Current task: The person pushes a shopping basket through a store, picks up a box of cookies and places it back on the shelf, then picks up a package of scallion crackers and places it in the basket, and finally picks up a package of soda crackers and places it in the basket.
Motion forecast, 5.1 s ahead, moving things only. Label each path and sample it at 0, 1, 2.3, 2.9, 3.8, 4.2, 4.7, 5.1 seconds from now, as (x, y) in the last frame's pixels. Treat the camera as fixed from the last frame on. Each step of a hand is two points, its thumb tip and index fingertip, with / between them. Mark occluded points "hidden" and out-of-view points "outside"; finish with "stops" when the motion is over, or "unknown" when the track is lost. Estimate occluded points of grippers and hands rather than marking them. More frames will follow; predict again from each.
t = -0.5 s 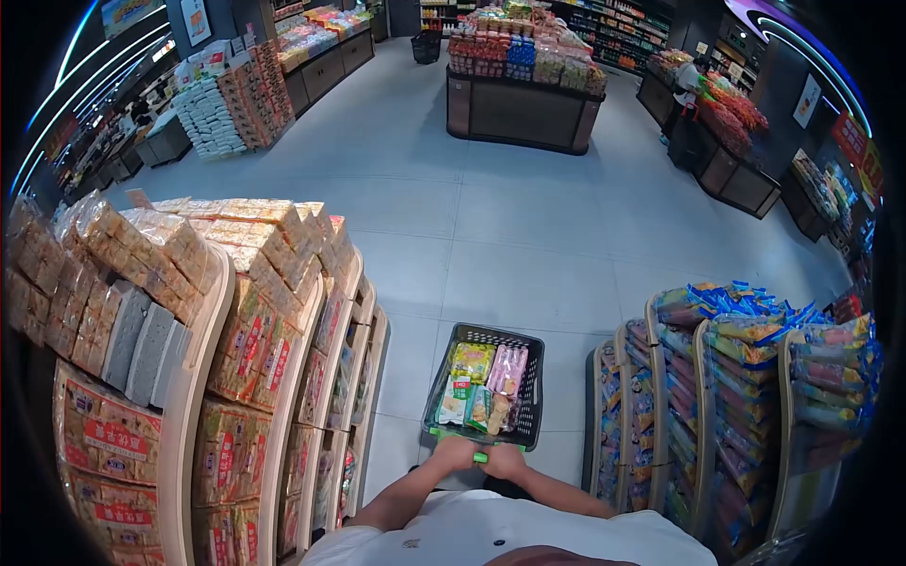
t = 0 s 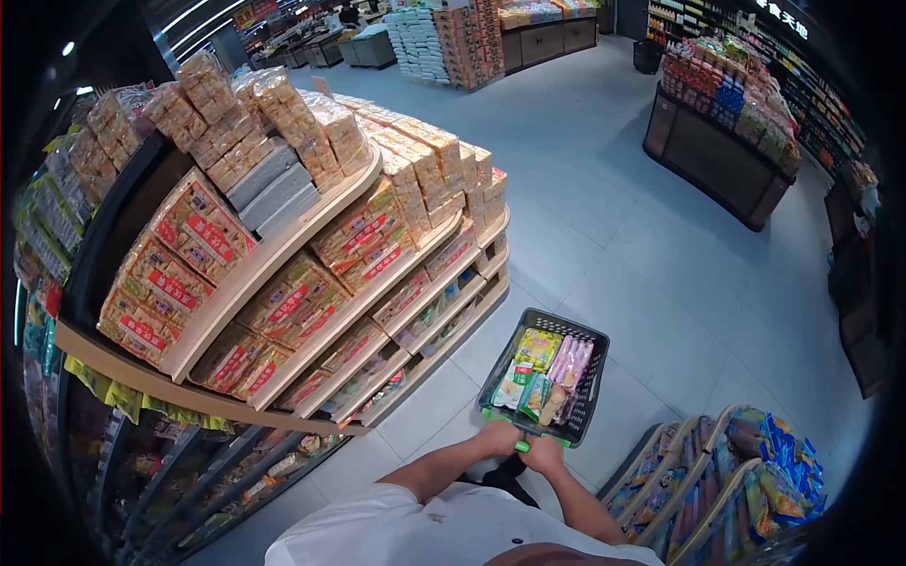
black shopping basket with green handle: (545, 376) (530, 399) (492, 412) (452, 432) (392, 470) (369, 485) (345, 491) (331, 490)
left hand: (513, 447)/(511, 443) (533, 477)/(532, 474) (585, 400)/(576, 405) (542, 392)/(532, 393) (469, 425)/(465, 426) (436, 448)/(431, 449) (406, 467)/(403, 466) (384, 474)/(382, 474)
right hand: (520, 451)/(528, 447) (543, 480)/(550, 473) (568, 380)/(569, 378) (514, 375)/(516, 374) (435, 414)/(438, 412) (409, 435)/(411, 434) (384, 455)/(386, 450) (373, 461)/(372, 458)

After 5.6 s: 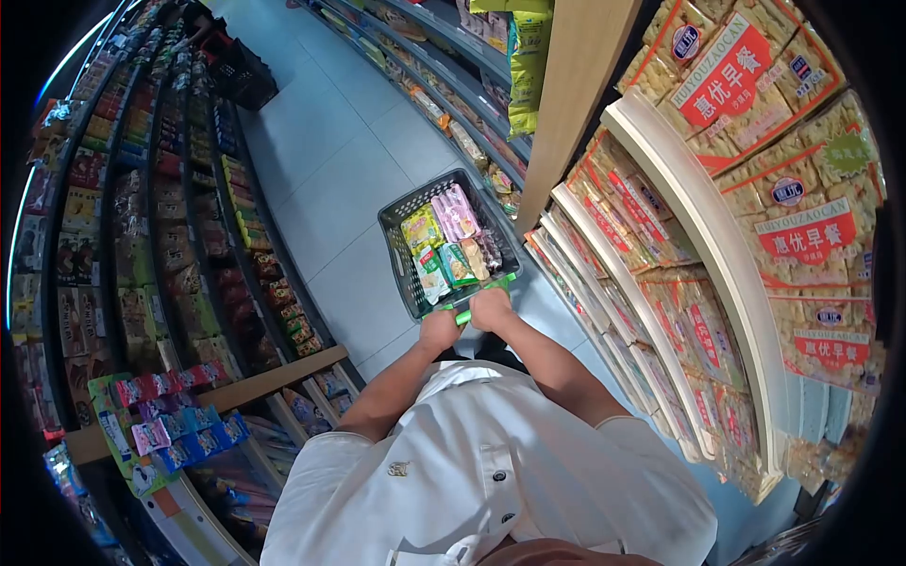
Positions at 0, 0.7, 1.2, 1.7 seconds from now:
black shopping basket with green handle: (449, 245) (464, 236) (460, 232) (428, 214)
left hand: (465, 322)/(456, 321) (469, 317)/(464, 314) (460, 319)/(457, 316) (448, 291)/(445, 289)
right hand: (477, 313)/(481, 310) (488, 307)/(489, 304) (482, 306)/(482, 304) (460, 280)/(465, 276)

